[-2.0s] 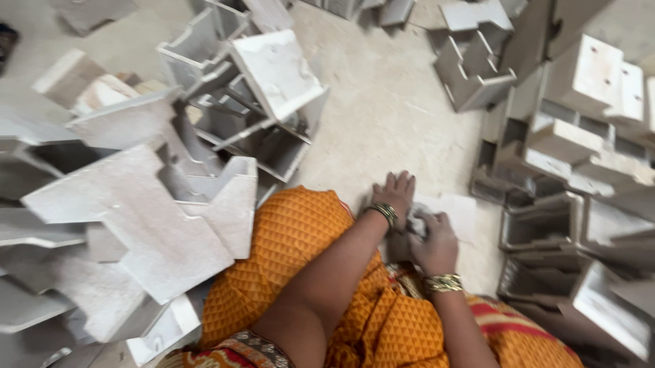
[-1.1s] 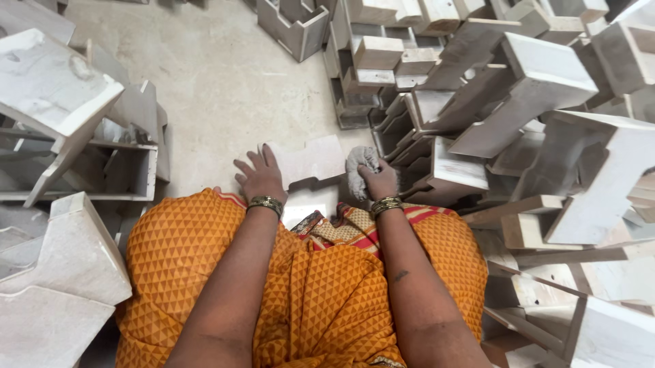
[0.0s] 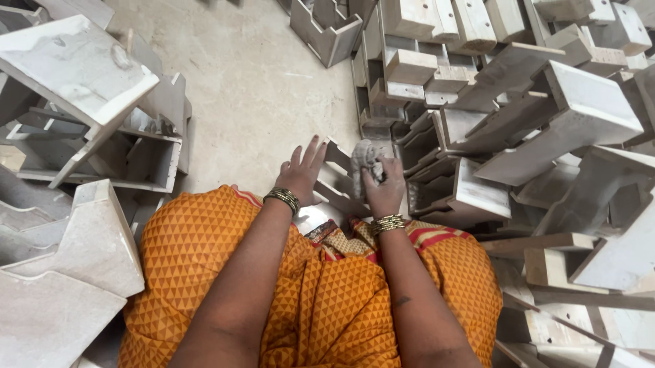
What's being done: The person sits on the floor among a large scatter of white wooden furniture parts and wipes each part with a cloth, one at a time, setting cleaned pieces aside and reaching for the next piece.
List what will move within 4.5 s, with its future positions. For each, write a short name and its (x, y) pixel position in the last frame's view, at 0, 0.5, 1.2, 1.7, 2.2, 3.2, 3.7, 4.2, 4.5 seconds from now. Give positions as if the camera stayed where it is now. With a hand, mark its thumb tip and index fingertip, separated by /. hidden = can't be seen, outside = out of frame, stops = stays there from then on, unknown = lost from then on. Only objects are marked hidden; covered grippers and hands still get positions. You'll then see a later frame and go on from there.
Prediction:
grey wiping cloth: (366, 164) (345, 154) (389, 159) (435, 157) (383, 156) (369, 161) (393, 154) (393, 143) (372, 146)
white notched U-shaped wooden holder: (343, 182) (342, 181) (309, 158) (335, 160) (366, 180) (388, 193) (377, 178) (398, 168) (398, 168)
left hand: (319, 203)/(326, 143) (320, 182)/(337, 140) (308, 175)/(279, 133) (333, 186)/(309, 134) (366, 201)/(340, 147) (363, 214)/(372, 202) (360, 199)/(350, 179) (339, 133)/(334, 129) (328, 85)/(309, 60)
right hand: (366, 171)/(377, 158) (343, 168)/(349, 155) (391, 159)/(399, 152) (442, 150)/(449, 143) (384, 155)/(389, 147) (368, 162)/(378, 151) (392, 156)/(401, 151) (396, 143)/(400, 134) (375, 145)/(378, 135)

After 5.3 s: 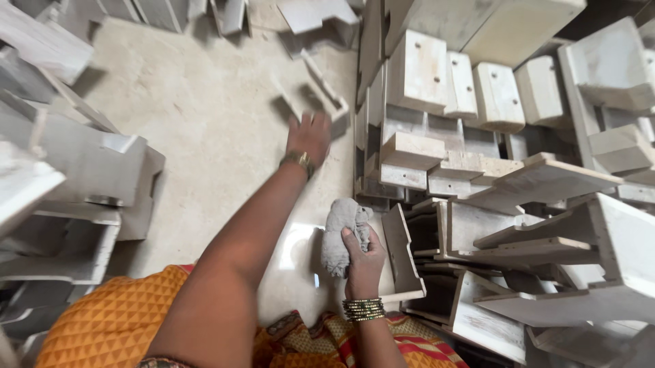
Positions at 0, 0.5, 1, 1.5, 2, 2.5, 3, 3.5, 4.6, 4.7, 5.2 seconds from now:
grey wiping cloth: (343, 233) (357, 227) (345, 225) (345, 223) (367, 237) (405, 256) (354, 208) (345, 227) (356, 259) (364, 243) (393, 262)
white notched U-shaped wooden holder: (310, 94) (281, 148) (282, 147) (293, 166) (306, 249) (323, 274) (326, 267) (314, 281) (331, 267) (326, 264) (338, 260)
left hand: (322, 134)/(327, 114) (324, 201)/(312, 179) (329, 204)/(324, 168) (315, 201)/(319, 197) (309, 234)/(318, 225) (306, 231)/(301, 206) (321, 231)/(317, 213) (339, 287)/(306, 227) (337, 288)/(312, 227) (337, 290)/(311, 227) (303, 255)/(306, 201)
right hand: (347, 232)/(350, 221) (359, 224)/(366, 216) (345, 224)/(350, 215) (346, 222)/(353, 212) (368, 242)/(381, 232) (404, 258)/(411, 248) (348, 221)/(359, 205) (337, 245)/(348, 227) (351, 272)/(361, 257) (367, 256)/(371, 238) (395, 258)/(405, 249)

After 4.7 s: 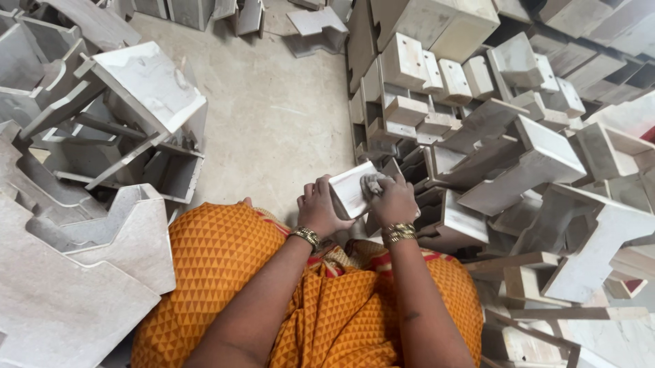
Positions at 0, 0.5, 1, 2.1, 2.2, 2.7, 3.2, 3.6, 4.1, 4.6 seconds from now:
grey wiping cloth: (372, 185) (392, 203) (361, 231) (349, 182) (349, 180) (349, 204) (346, 190) (353, 198) (346, 202) (363, 184)
white notched U-shaped wooden holder: (353, 192) (357, 194) (317, 200) (331, 207) (332, 203) (328, 196) (326, 197) (332, 196) (315, 194) (332, 191)
left hand: (353, 225)/(330, 178) (321, 205)/(323, 160) (315, 180)/(311, 164) (337, 229)/(332, 165) (340, 228)/(335, 162) (327, 232)/(322, 157) (320, 231)/(324, 162) (323, 230)/(319, 158) (313, 190)/(278, 154) (335, 208)/(320, 146)
right hand: (376, 194)/(377, 182) (394, 197)/(399, 192) (362, 223)/(358, 227) (350, 187)/(349, 176) (351, 185)/(349, 176) (347, 199)/(350, 194) (344, 198)/(343, 192) (353, 206)/(357, 201) (347, 207)/(351, 199) (366, 182)/(363, 175)

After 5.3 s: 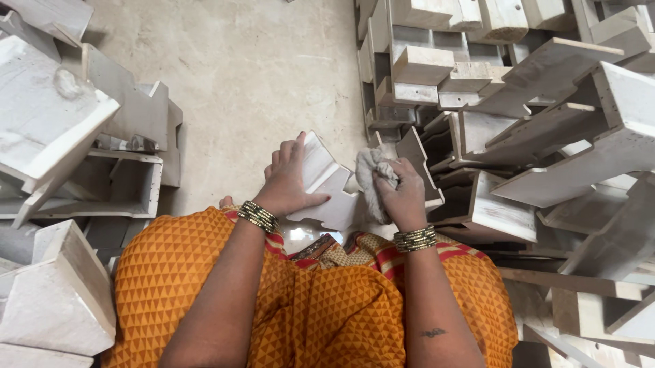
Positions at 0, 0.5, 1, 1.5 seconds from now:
grey wiping cloth: (375, 181) (331, 176) (368, 162) (318, 197)
white notched U-shaped wooden holder: (327, 186) (331, 171) (338, 173) (345, 177)
right hand: (378, 175)/(382, 164) (335, 198)/(332, 178) (374, 169)/(371, 147) (332, 210)/(319, 201)

